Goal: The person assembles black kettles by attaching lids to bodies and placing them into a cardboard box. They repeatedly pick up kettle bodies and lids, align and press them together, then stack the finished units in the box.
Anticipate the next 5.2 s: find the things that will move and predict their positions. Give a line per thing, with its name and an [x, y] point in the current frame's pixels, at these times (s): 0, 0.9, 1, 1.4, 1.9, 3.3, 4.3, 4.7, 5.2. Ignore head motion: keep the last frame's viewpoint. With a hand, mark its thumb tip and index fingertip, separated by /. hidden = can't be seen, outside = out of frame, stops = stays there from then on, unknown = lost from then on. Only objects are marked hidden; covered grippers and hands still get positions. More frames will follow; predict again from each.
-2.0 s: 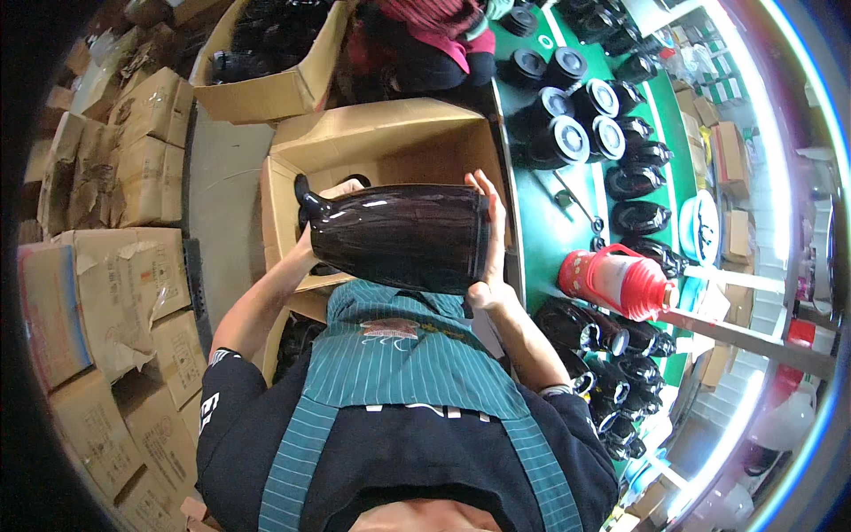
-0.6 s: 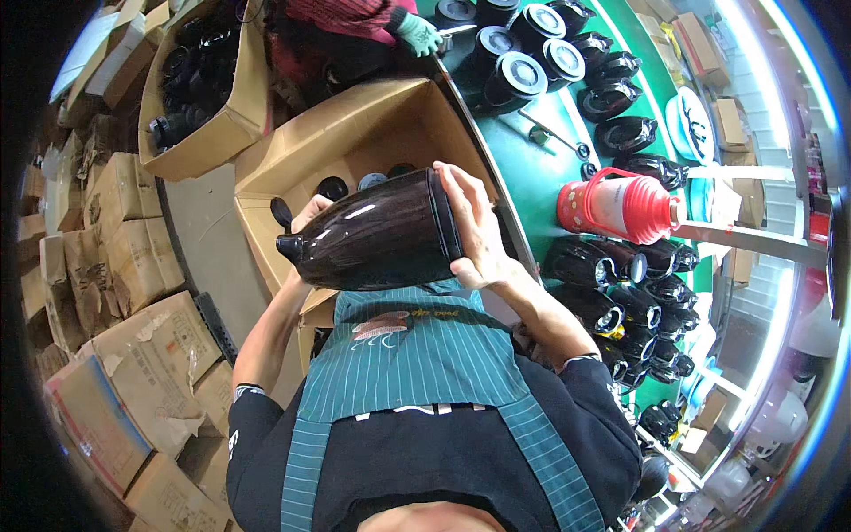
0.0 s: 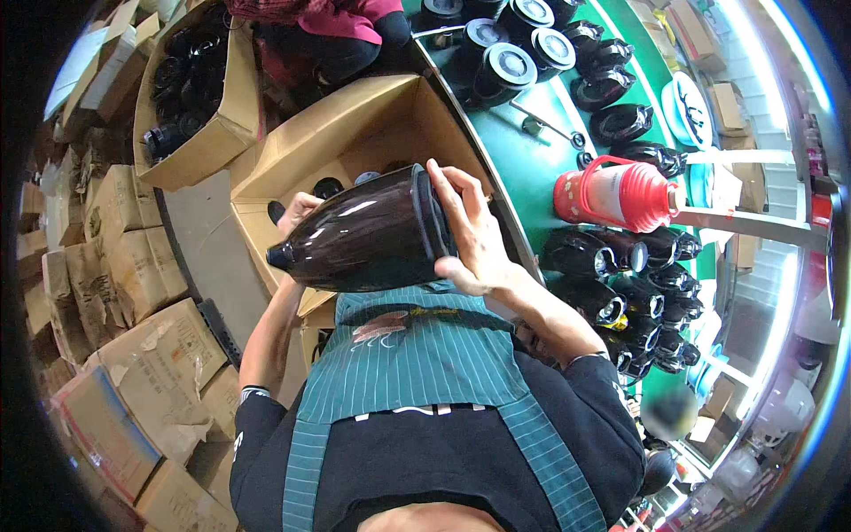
black kettle body: [359, 237] [395, 227] [397, 225] [387, 192] [418, 182] [385, 175] [422, 190] [421, 185] [418, 161]
round black base lid: [432, 219] [481, 211] [483, 209] [459, 165] [507, 157] [484, 157] [526, 169] [530, 165] [511, 144]
left hand: [319, 205]/[320, 207] [315, 200]/[323, 195] [319, 195]/[327, 191] [403, 170]/[415, 173] [419, 145]/[434, 153] [384, 146]/[383, 145] [384, 154]/[389, 158] [375, 158]/[371, 149] [364, 143]/[374, 135]
right hand: [430, 264]/[434, 167] [481, 194]/[457, 168] [485, 192]/[462, 166] [451, 251]/[512, 146] [487, 228]/[493, 118] [475, 223]/[524, 119] [511, 213]/[528, 118] [537, 197]/[524, 120] [516, 171]/[519, 132]

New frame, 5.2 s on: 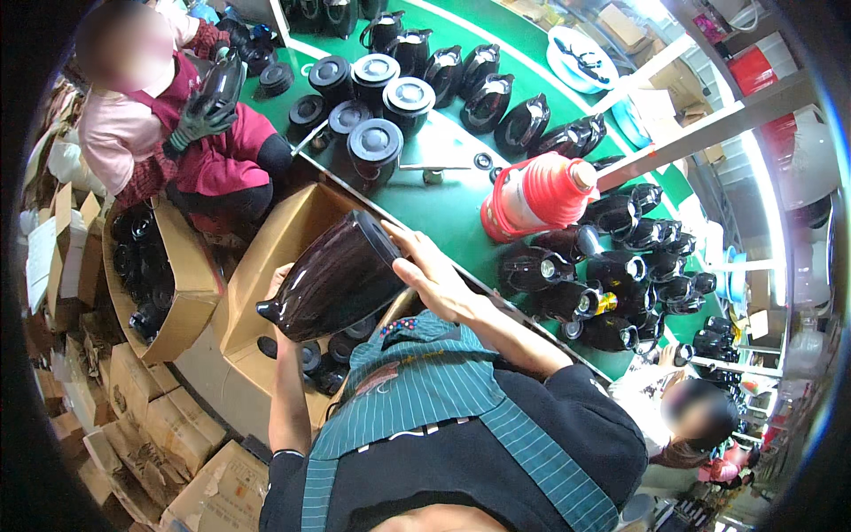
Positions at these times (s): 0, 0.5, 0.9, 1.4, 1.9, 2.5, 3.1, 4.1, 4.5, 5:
black kettle body: [332, 279] [393, 180] [504, 39] [533, 94] [492, 76] stops
round black base lid: [382, 242] [420, 111] [465, 18] hidden hidden hidden hidden hidden hidden hidden
black kettle body: hidden [343, 11] [343, 11] [343, 11] [343, 11] [349, 2] [348, 11] [317, 340] [336, 410] [348, 415]
left hand: [289, 280]/[295, 268] [386, 227]/[349, 184] [486, 168]/[483, 109] [345, 269]/[342, 263] [368, 183]/[360, 171] [406, 157]/[387, 129] [407, 158]/[390, 132] [295, 356]/[290, 347] [320, 423]/[318, 417] [332, 429]/[330, 422]
right hand: [392, 269]/[389, 223] [389, 247]/[448, 176] [533, 60]/[515, 63] [539, 70]/[545, 79] [499, 40]/[508, 41] [353, 15]/[355, 8] [347, 12]/[346, 8] [345, 331]/[356, 320] [374, 301]/[381, 289] [372, 312]/[376, 290]

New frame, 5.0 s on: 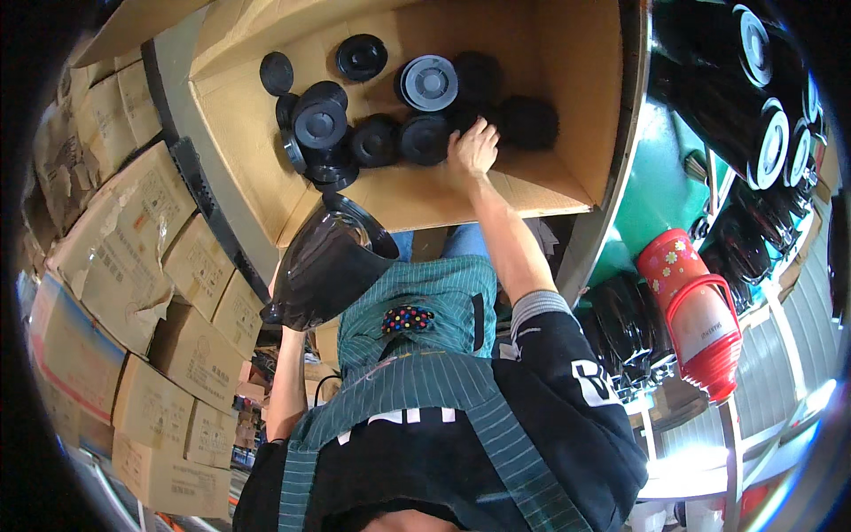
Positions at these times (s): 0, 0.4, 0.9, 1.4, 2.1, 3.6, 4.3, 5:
black kettle body: [328, 263] [329, 267] [326, 300] [356, 446] [364, 462] [384, 424] [385, 420] [387, 417]
round black base lid: [424, 140] [429, 132] [433, 312] [474, 462] [508, 476] [541, 428] [522, 473] [522, 495]
left hand: [298, 274]/[299, 258] [301, 272]/[301, 254] [298, 241]/[316, 211] [299, 323]/[293, 299] [288, 335]/[270, 317] [274, 339]/[263, 303] [301, 310]/[294, 289] [309, 295]/[315, 295]
right hand: [448, 137]/[479, 119] [400, 148]/[456, 123] [407, 398]/[428, 235] [433, 478]/[495, 487] [486, 517]/[553, 481] [523, 501]/[593, 422] [476, 510]/[574, 515] outside

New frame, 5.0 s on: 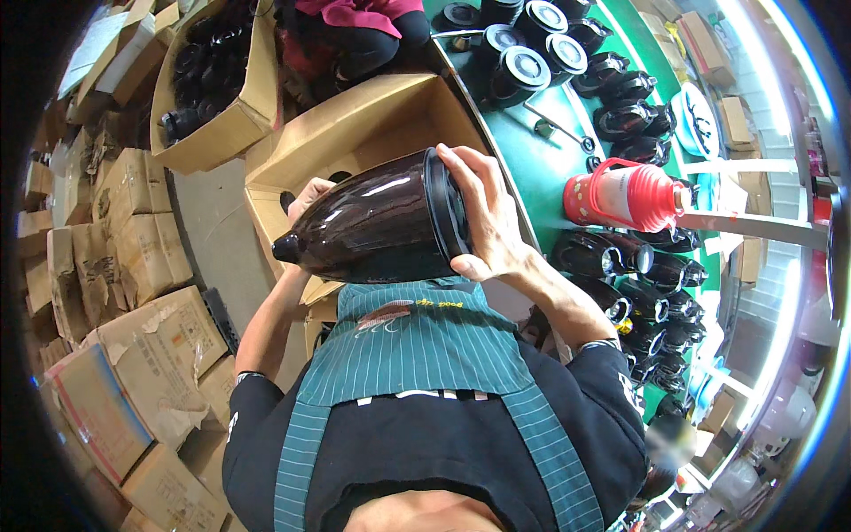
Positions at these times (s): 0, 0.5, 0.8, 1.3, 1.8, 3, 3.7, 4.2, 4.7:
black kettle body: [367, 223] [381, 218] [384, 212] [458, 187] [524, 92] outside stops
round black base lid: [448, 210] [469, 196] [465, 195] [525, 173] [605, 67] outside stops
left hand: [331, 195]/[334, 193] [326, 200]/[328, 186] [341, 201]/[338, 178] [423, 193]/[422, 160] [469, 106]/[463, 79] [415, 180]/[417, 183] [544, 88]/[532, 62] [547, 90]/[535, 69] [548, 88]/[532, 56]
right hand: [441, 269]/[446, 149] [471, 182]/[439, 155] [460, 177]/[435, 160] [523, 175]/[497, 168] [603, 84]/[590, 60] outside outside outside outside

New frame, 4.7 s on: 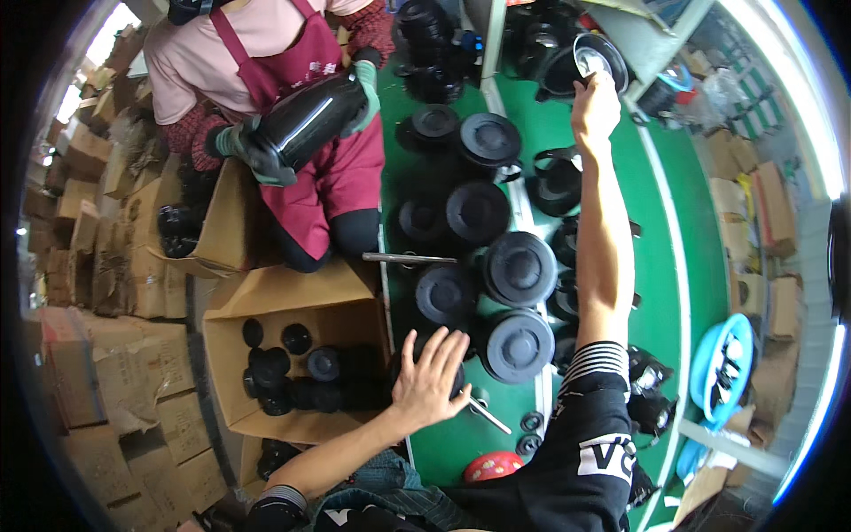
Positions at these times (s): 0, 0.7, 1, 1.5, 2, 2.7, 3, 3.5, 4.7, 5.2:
black kettle body: [581, 69] [252, 370] [247, 429] [237, 433] [234, 392] [235, 405] [239, 415] [230, 445] [244, 430] [217, 436]
round black base lid: hidden hidden hidden hidden hidden hidden hidden [365, 389] [323, 369] [222, 465]
left hand: [468, 388]/[465, 339] [256, 386]/[209, 349] [218, 418]/[206, 390] [224, 394]/[222, 389] [237, 408]/[250, 405] [236, 418]/[254, 415] [231, 429]/[251, 423] [225, 451]/[240, 445] [234, 428]/[243, 419] [226, 417]/[237, 402]
right hand: [575, 81]/[590, 76] [283, 462]/[298, 452] [271, 477]/[291, 474] [249, 482]/[263, 478] [322, 433]/[327, 422] [436, 301]/[463, 286] [320, 369]/[333, 352] [362, 394]/[374, 377] [311, 388]/[340, 353] [226, 494]/[227, 442]

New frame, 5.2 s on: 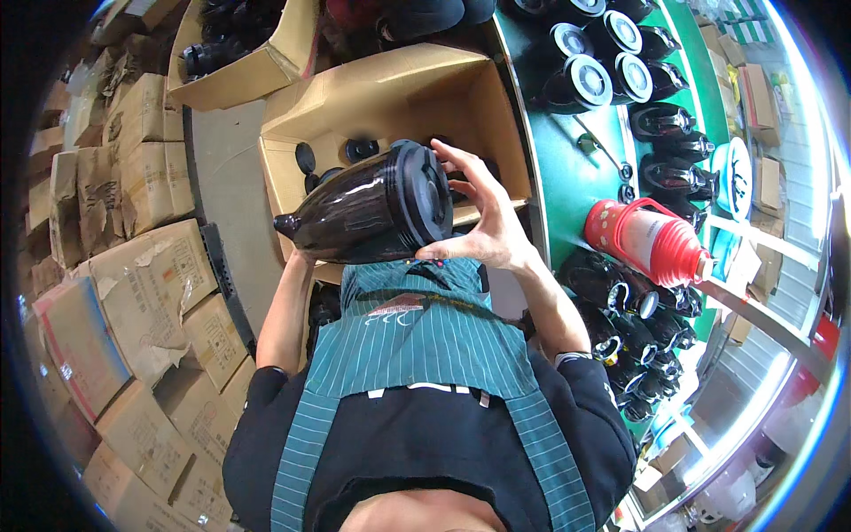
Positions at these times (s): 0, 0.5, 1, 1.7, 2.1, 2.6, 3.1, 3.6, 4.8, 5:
black kettle body: [352, 213] [366, 234] [368, 216] [414, 220] [417, 221] [402, 209] [391, 222] [413, 247] [394, 225] [402, 229]
round black base lid: [423, 197] [440, 243] [448, 227] [495, 207] [501, 203] [499, 195] [486, 224] [487, 237] [492, 231] [503, 221]
left hand: [341, 205]/[351, 183] [347, 199]/[362, 182] [336, 185]/[352, 174] [357, 201]/[355, 187] [358, 209]/[359, 196] [343, 183]/[342, 173] [344, 183]/[337, 171] [364, 232]/[374, 223] [343, 179]/[348, 176] [344, 189]/[345, 172]
right hand: [424, 263]/[440, 143] [439, 301]/[453, 193] [453, 288]/[467, 182] [497, 183]/[486, 153] [507, 169]/[478, 152] [497, 227]/[497, 152] [491, 252]/[490, 149] [475, 178]/[442, 195] [492, 269]/[497, 169] [513, 224]/[489, 161]

